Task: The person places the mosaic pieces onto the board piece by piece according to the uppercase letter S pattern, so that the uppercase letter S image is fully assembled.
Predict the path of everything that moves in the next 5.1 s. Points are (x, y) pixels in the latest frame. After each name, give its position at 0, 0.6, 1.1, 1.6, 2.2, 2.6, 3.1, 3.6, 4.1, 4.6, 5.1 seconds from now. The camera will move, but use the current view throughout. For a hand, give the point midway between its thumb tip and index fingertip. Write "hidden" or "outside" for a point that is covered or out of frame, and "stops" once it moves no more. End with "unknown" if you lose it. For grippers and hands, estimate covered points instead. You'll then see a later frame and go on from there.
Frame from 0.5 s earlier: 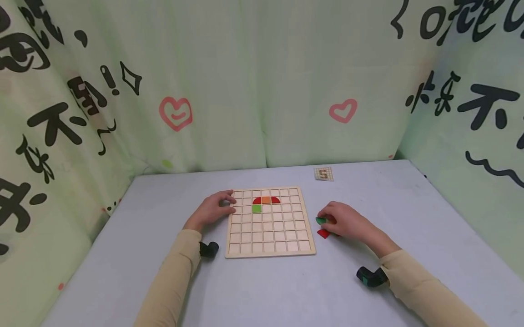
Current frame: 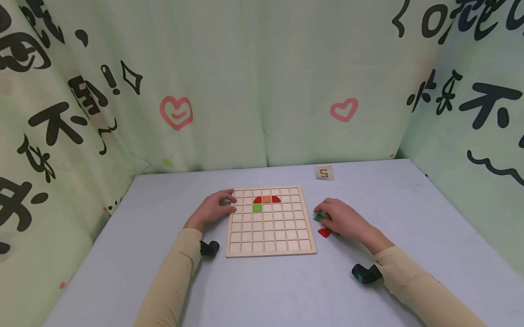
dark green quarter-circle piece: (318, 217) (316, 214) (315, 211) (316, 209) (317, 208) (317, 212) (311, 207) (300, 208) (276, 212) (262, 215) (258, 216)
right hand: (324, 216) (321, 213) (320, 211) (321, 209) (320, 210) (321, 212) (315, 208) (305, 208) (282, 212) (266, 214) (263, 215)

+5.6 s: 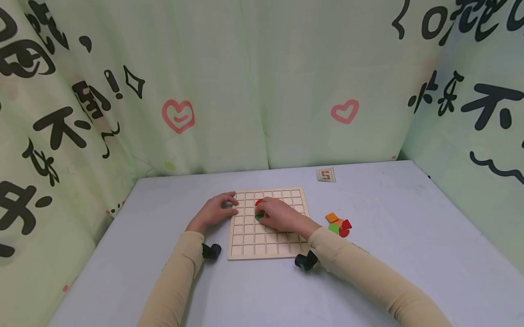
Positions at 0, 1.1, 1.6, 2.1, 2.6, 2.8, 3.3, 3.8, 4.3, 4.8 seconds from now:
right hand: (266, 217) (266, 217) (275, 213) (308, 205) (329, 210) (332, 214) (332, 214) (329, 210) stops

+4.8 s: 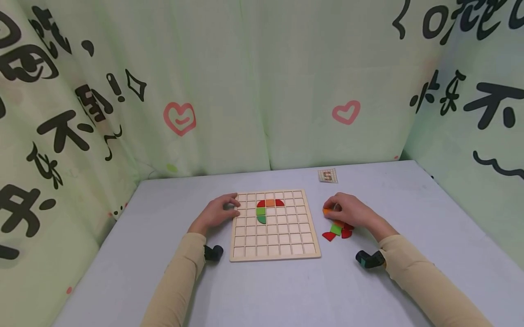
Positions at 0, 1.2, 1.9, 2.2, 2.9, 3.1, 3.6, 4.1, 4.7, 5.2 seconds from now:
orange square piece: (327, 212) (309, 210) (279, 219) (274, 219) stops
right hand: (330, 211) (313, 208) (284, 218) (278, 218) (277, 218) (277, 218) (280, 216) (305, 214) (338, 216) (351, 224)

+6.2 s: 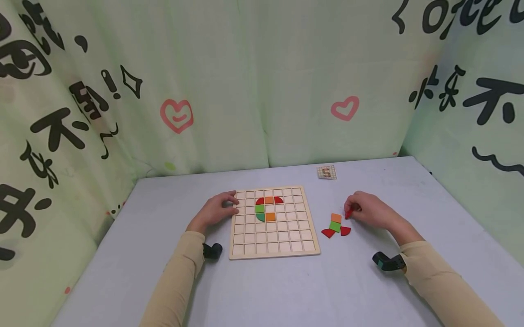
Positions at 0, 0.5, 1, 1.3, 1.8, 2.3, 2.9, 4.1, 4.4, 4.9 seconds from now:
red quarter-circle piece: (349, 214) (349, 215) (348, 214) (347, 214) (348, 213) (346, 209) (305, 212) (280, 216) stops
right hand: (352, 213) (353, 216) (350, 216) (350, 216) (349, 213) (348, 209) (310, 212) (286, 216) stops

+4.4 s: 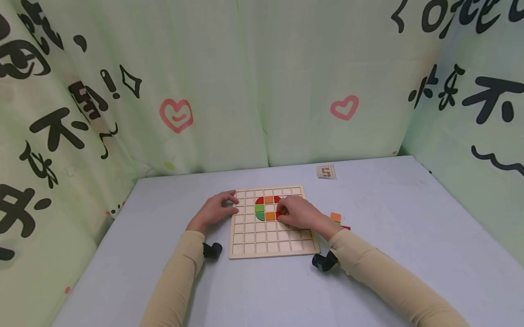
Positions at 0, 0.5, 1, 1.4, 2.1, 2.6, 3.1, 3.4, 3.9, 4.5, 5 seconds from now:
light green square piece: hidden hidden hidden (334, 226) (331, 219) (331, 214) (331, 213) (331, 213) (320, 212) (293, 221) (284, 225)
right hand: (285, 215) (285, 215) (306, 210) (333, 217) (337, 218) (333, 213) (333, 213) (333, 213) (325, 211) (298, 221) (288, 224)

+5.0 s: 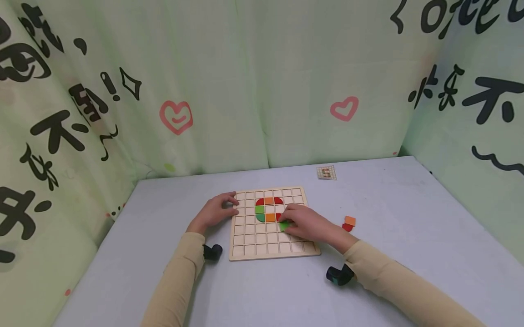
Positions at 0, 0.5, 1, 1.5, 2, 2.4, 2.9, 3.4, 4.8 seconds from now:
red quarter-circle piece: (347, 227) (347, 227) (347, 227) (347, 227) (346, 228) (346, 228) (343, 225) (343, 219) (339, 220)
right hand: (288, 226) (287, 225) (286, 226) (289, 224) (322, 217) (345, 224) (344, 225) (341, 223) (339, 219)

